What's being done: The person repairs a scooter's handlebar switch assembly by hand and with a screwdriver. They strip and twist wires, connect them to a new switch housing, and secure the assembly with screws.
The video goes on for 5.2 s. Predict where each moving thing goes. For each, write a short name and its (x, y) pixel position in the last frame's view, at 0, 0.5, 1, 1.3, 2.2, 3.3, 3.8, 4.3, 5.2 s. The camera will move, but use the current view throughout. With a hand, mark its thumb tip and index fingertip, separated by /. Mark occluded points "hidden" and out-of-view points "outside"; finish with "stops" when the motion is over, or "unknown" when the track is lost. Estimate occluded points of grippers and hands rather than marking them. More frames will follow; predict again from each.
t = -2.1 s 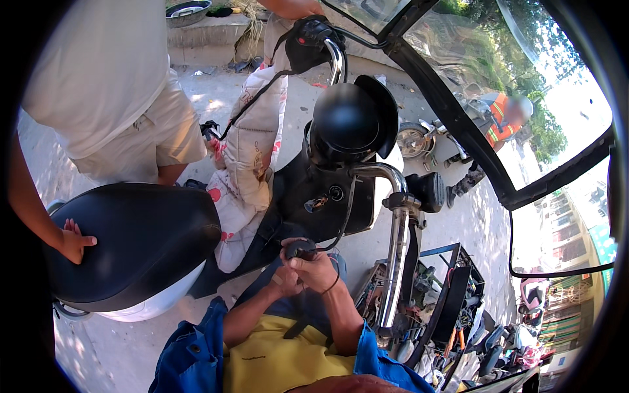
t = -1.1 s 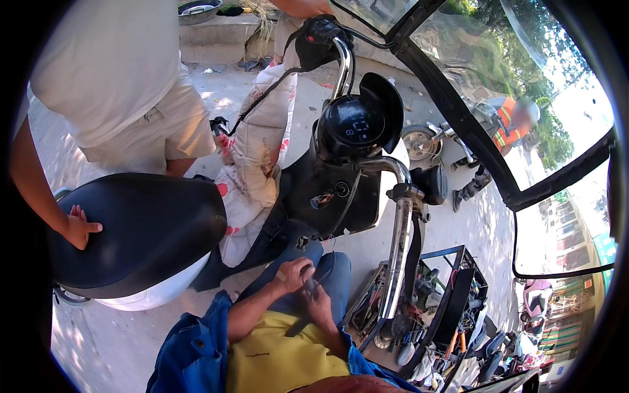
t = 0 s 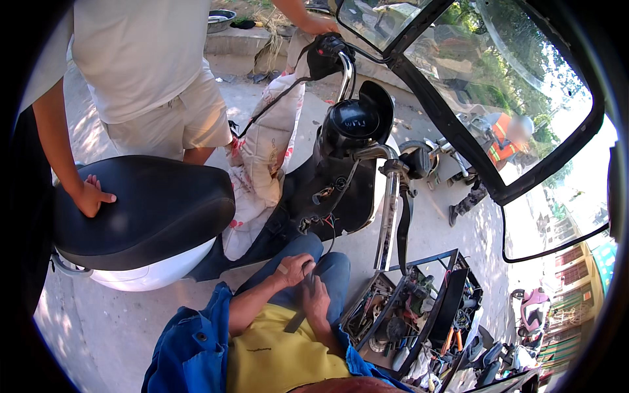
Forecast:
left hand: (314, 264)/(310, 262) (314, 264)/(312, 261) (322, 265)/(317, 263) (323, 255)/(316, 252) (314, 260)/(310, 255) (330, 186)/(323, 181) (328, 183)/(320, 187) (315, 234)/(313, 219) (317, 215)/(316, 228)
right hand: (306, 286)/(315, 275) (307, 287)/(316, 276) (312, 284)/(324, 275) (311, 273)/(324, 263) (303, 280)/(315, 268) (298, 283)/(316, 262) (298, 281)/(321, 259) (331, 241)/(333, 225) (332, 223)/(326, 224)

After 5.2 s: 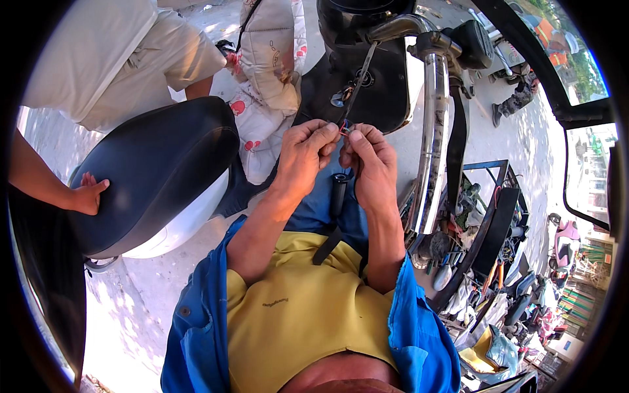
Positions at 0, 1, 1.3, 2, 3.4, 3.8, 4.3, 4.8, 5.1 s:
black throttle grip with cable: (338, 195) (341, 196) (341, 190) (355, 196) (357, 210) (356, 204) (363, 204) (358, 204) (357, 200)
black wired switch housing: (329, 140) (321, 135) (327, 142) (340, 157) (339, 160) (340, 159) (348, 155) (343, 156) (340, 156)
left hand: (333, 124)/(334, 141) (320, 152)/(325, 112) (325, 160)/(334, 124) (333, 169)/(342, 138) (326, 157)/(335, 137) (335, 168)/(338, 138) (342, 167)/(345, 139) (340, 169)/(347, 136) (344, 159)/(347, 136)
right hand: (355, 131)/(348, 133) (333, 205)/(358, 179) (335, 200)/(353, 180) (358, 204)/(350, 192) (359, 207)/(345, 187) (355, 211)/(351, 182) (362, 213)/(357, 183) (357, 213)/(361, 179) (355, 211)/(361, 178)

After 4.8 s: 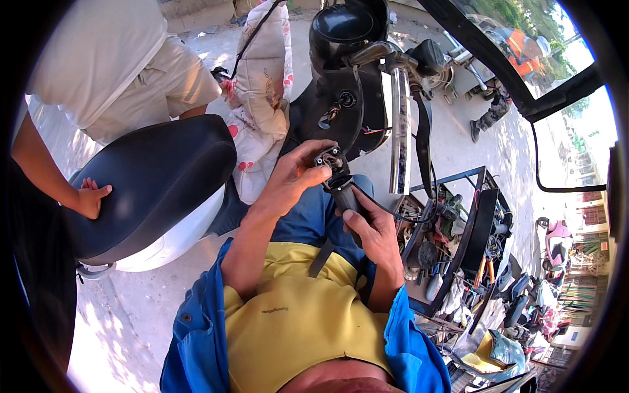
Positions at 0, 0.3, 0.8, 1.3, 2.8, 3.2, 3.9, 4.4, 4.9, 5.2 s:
black throttle grip with cable: (347, 204) (345, 203) (342, 200) (347, 210) (332, 199) stops
black wired switch housing: (331, 162) (329, 163) (328, 164) (326, 153) (337, 153) (346, 155) (352, 170) stops
left hand: (329, 171)/(334, 146) (333, 165)/(334, 146) (336, 158)/(334, 145) (336, 153)/(335, 141) (346, 150)/(346, 140) (355, 154)/(353, 142) (324, 165)/(323, 159) (296, 170)/(296, 166) (298, 165)/(298, 162) (296, 174)/(298, 170)
right hand: (346, 212)/(348, 185) (344, 212)/(347, 185) (344, 212)/(346, 186) (348, 220)/(352, 199) (458, 192)/(443, 176) (385, 170)/(380, 163) (366, 161)/(363, 156) (360, 160)/(356, 159) stops

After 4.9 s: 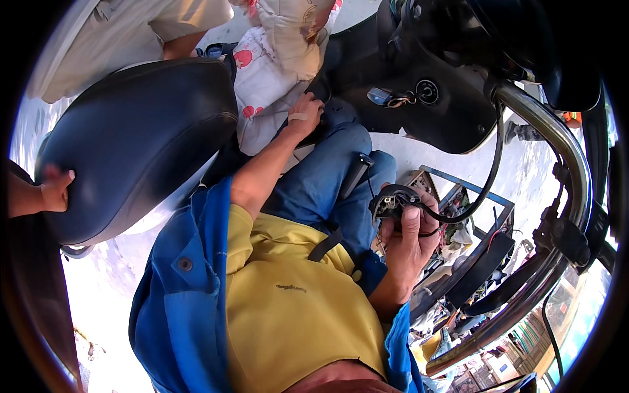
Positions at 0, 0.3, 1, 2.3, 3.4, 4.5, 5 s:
black wired switch housing: (394, 203) (392, 202) (384, 197) (372, 185) (362, 173) (364, 182) (358, 181)
small black switch insert: hidden hidden (296, 145) (359, 207) (327, 165) (341, 192) (342, 196)
left hand: (321, 113)/(322, 109) (315, 122)/(319, 118) (305, 140)/(310, 132) (345, 212)/(366, 207) (311, 184)/(307, 153) (342, 196)/(355, 180) (349, 193)/(365, 173)
right hand: (413, 203)/(405, 191) (412, 202)/(403, 187) (404, 195)/(389, 175) (384, 201)/(376, 164) (384, 197)/(375, 162) (387, 183)/(372, 165) (384, 174)/(371, 168)

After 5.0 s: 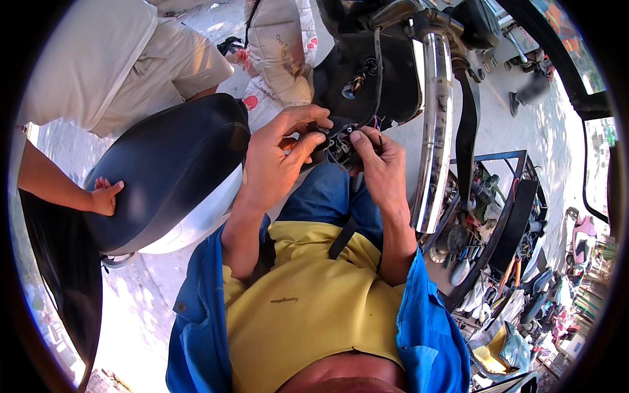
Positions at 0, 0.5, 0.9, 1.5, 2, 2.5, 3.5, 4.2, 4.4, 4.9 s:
small black switch insert: (316, 140) (320, 132) (325, 129) (335, 141) (333, 143) (334, 147) hidden hidden hidden hidden
left hand: (320, 138)/(324, 119) (327, 135)/(336, 119) (326, 131)/(331, 107) (332, 134)/(335, 119) (331, 133)/(336, 124) (336, 138)/(339, 128) (339, 141)/(335, 126) (344, 145)/(335, 125) (345, 145)/(339, 128) (348, 145)/(341, 133)
right hand: (357, 133)/(350, 135) (353, 135)/(346, 135) (355, 133)/(346, 133) (362, 133)/(348, 132) (366, 136)/(349, 134) (364, 134)/(346, 132) (347, 139)/(345, 124) (355, 142)/(352, 121) (355, 143)/(353, 123) (362, 136)/(357, 123)

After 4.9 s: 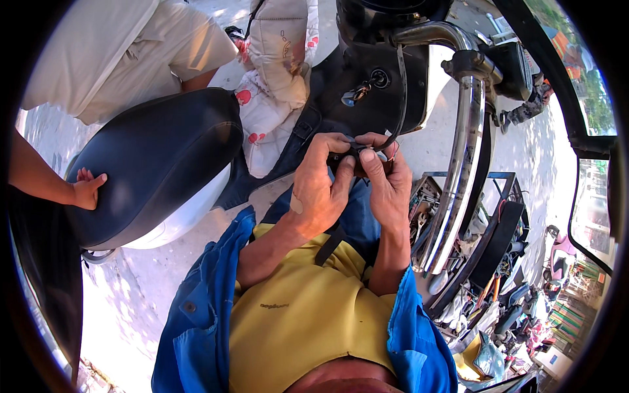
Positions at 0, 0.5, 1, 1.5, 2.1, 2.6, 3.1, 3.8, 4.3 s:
black wired switch housing: (352, 157) (352, 157) (353, 152) (347, 154) (352, 151) (349, 144) (345, 141) (339, 146) (316, 129)
left hand: (348, 159)/(342, 146) (346, 159)/(346, 141) (348, 168)/(344, 139) (344, 155)/(348, 139) (344, 151)/(346, 136) (346, 148)/(344, 132) (343, 146)/(344, 131) (335, 148)/(338, 131) (316, 126)/(315, 106)
right hand: (364, 152)/(359, 138) (366, 155)/(358, 134) (361, 157)/(359, 130) (350, 160)/(357, 134) (356, 161)/(363, 138) (359, 155)/(366, 135) (357, 153)/(363, 135) (349, 156)/(355, 137) (398, 205)/(417, 189)

